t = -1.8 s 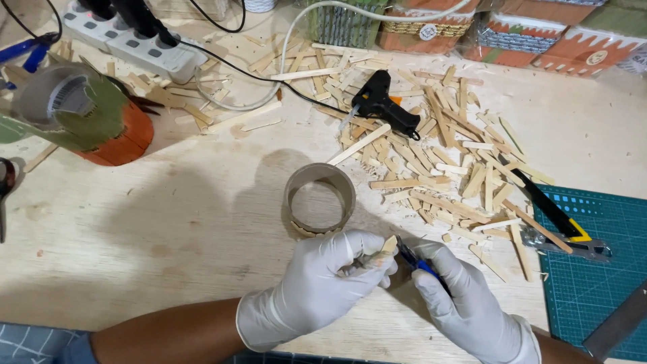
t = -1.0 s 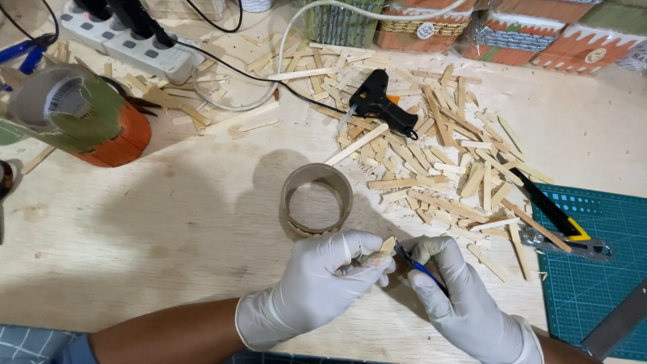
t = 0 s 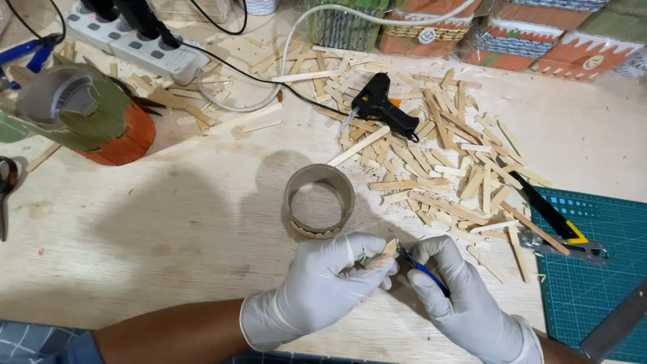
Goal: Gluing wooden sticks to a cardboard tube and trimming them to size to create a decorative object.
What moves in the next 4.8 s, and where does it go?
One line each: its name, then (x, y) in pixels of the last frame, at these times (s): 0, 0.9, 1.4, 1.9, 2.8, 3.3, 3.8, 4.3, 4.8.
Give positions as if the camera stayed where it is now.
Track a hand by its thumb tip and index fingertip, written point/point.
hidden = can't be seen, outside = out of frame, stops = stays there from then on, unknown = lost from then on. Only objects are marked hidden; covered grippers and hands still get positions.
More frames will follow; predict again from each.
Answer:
short pointed wooden stick: (384, 253) (387, 264) (389, 266) (393, 267) (421, 253) (408, 262) (395, 278) (388, 255) (386, 251)
blue-handled flush cutters: (419, 265) (422, 271) (422, 272) (447, 248) (477, 238) (482, 253) (447, 242) (425, 257) (418, 266)
left hand: (387, 266)/(393, 251) (392, 274)/(395, 259) (392, 275)/(394, 262) (393, 273)/(398, 258) (408, 262)/(421, 230) (399, 291)/(403, 231) (401, 281)/(397, 284) (385, 262)/(388, 250) (384, 259)/(390, 245)
right hand: (414, 276)/(418, 265) (409, 275)/(406, 277) (407, 273)/(406, 262) (417, 270)/(415, 258) (439, 255)/(437, 258) (441, 265)/(436, 263) (444, 252)/(447, 246) (433, 272)/(436, 266) (428, 281)/(407, 255)

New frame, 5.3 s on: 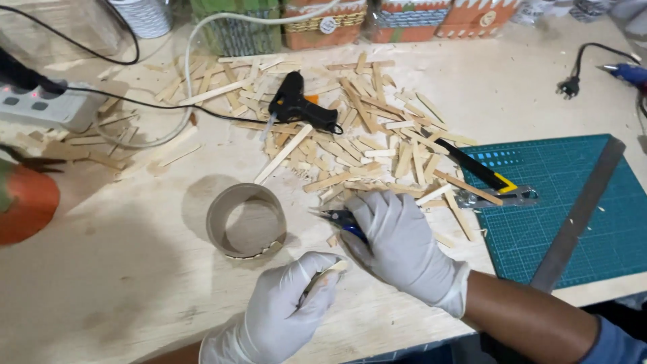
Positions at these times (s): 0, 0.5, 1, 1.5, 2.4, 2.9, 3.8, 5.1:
short pointed wooden stick: (332, 268) (332, 267) (318, 258) (312, 257) (315, 259) (315, 256) (319, 262) (318, 260)
blue-handled flush cutters: (346, 221) (354, 227) (330, 281) (336, 272) (341, 266) (346, 276) (345, 276) (340, 278)
left hand: (332, 276)/(337, 268) (333, 271)/(337, 270) (319, 265)/(325, 257) (313, 261)/(322, 253) (319, 263)/(316, 248) (317, 263)/(316, 245) (319, 264)/(319, 246) (316, 265)/(319, 250)
right hand: (338, 232)/(349, 199) (341, 229)/(345, 196) (367, 275)/(372, 292) (371, 274)/(359, 251) (351, 265)/(377, 268) (359, 278)/(370, 248) (358, 277)/(372, 268) (363, 281)/(373, 261)

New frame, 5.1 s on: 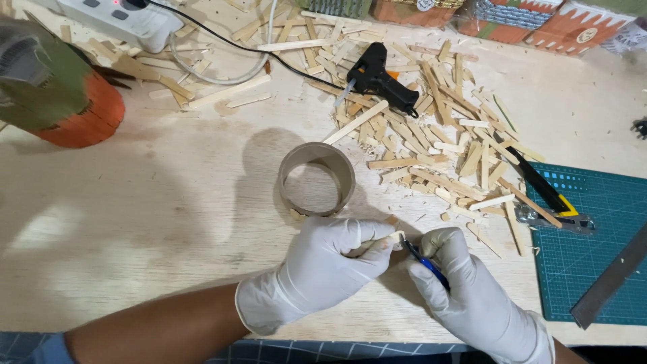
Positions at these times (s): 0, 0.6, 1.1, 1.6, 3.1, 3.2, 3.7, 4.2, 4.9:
short pointed wooden stick: (390, 239) (388, 243) (388, 244) (389, 243) (394, 255) (397, 258) (395, 286) (399, 269) (419, 255)
blue-handled flush cutters: (424, 261) (423, 262) (419, 262) (422, 266) (469, 265) (488, 258) stops
left hand: (387, 243)/(392, 229) (384, 247)/(392, 231) (384, 242)/(395, 242) (382, 241)/(390, 252) (390, 254)/(401, 264) (391, 256)/(404, 262) (375, 278)/(363, 289) (386, 271)/(380, 288) (408, 267)/(416, 247)
right hand: (416, 270)/(427, 254) (409, 267)/(415, 262) (401, 260)/(413, 264) (400, 269)/(410, 254) (431, 254)/(431, 232) (425, 270)/(420, 247) (419, 271)/(419, 281) (410, 277)/(418, 270) (440, 259)/(441, 262)

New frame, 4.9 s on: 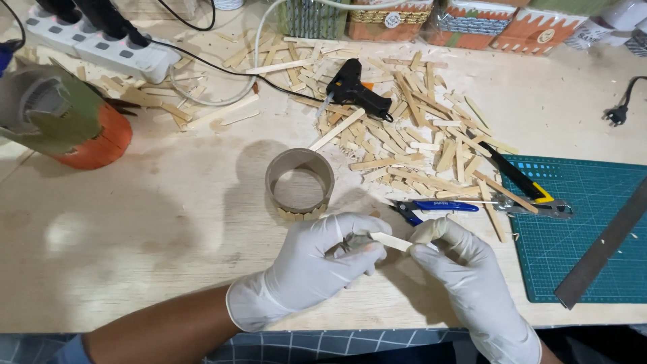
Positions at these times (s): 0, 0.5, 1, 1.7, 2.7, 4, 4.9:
short pointed wooden stick: (392, 242) (377, 211) (361, 167) (291, 86) (318, 112) (320, 103) (318, 102)
black hot glue gun: (353, 89) (353, 89) (353, 89) (350, 80) (349, 62) (341, 73) (333, 80)
left hand: (380, 251)/(385, 233) (355, 213)/(361, 203) (349, 165)/(351, 161) (277, 89)/(277, 90) (303, 100)/(305, 92) (303, 97)/(299, 87) (306, 100)/(302, 93)
right hand: (414, 246)/(415, 248) (403, 224)/(409, 218) (401, 192)/(391, 189) (358, 105)/(363, 80) (346, 86)/(350, 101) (336, 96)/(339, 86) (332, 101)/(334, 88)

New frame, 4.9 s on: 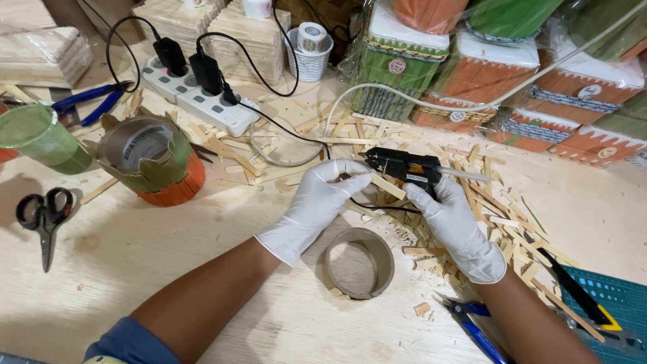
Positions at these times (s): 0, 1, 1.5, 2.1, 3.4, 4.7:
short pointed wooden stick: (387, 185) (345, 160) (350, 164) (350, 164) (344, 160) (361, 243)
black hot glue gun: (406, 168) (409, 168) (408, 169) (407, 170) (402, 169) (318, 135)
left hand: (377, 182)/(373, 173) (348, 165)/(338, 161) (352, 166)/(343, 163) (351, 168)/(342, 164) (329, 159)/(324, 156) (350, 216)/(341, 208)
right hand: (398, 184)/(402, 172) (395, 182)/(407, 193) (397, 182)/(408, 196) (400, 186)/(415, 203) (394, 182)/(415, 184) (387, 249)/(378, 236)

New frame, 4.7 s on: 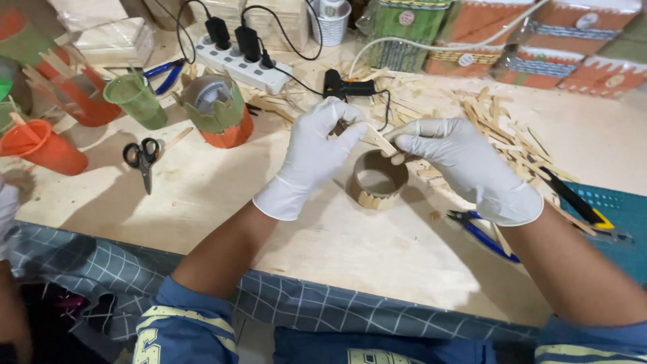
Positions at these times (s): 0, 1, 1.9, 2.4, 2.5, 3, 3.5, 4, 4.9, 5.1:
short pointed wooden stick: (380, 141) (464, 183) (429, 165) (414, 181) (412, 182) (403, 185) (410, 197) (411, 197) (407, 201) (408, 194)
short brown cardboard tube: (379, 179) (384, 174) (401, 181) (401, 181) (402, 183) (400, 179) (401, 188) (404, 187) (405, 189) (405, 183)
left hand: (371, 123)/(364, 116) (398, 200)/(383, 198) (396, 167)/(389, 158) (411, 203)/(412, 186) (411, 205)/(411, 183) (392, 169)/(376, 195) (395, 199)/(395, 195) (396, 203)/(400, 171) (399, 200)/(395, 205) (400, 189)/(400, 197)
right hand: (399, 140)/(393, 134) (467, 173)/(461, 172) (437, 180)/(444, 168) (431, 194)/(431, 179) (431, 192)/(431, 179) (431, 192)/(421, 182) (449, 188)/(448, 174) (425, 208)/(432, 194) (422, 206)/(425, 198) (423, 200)/(433, 194)

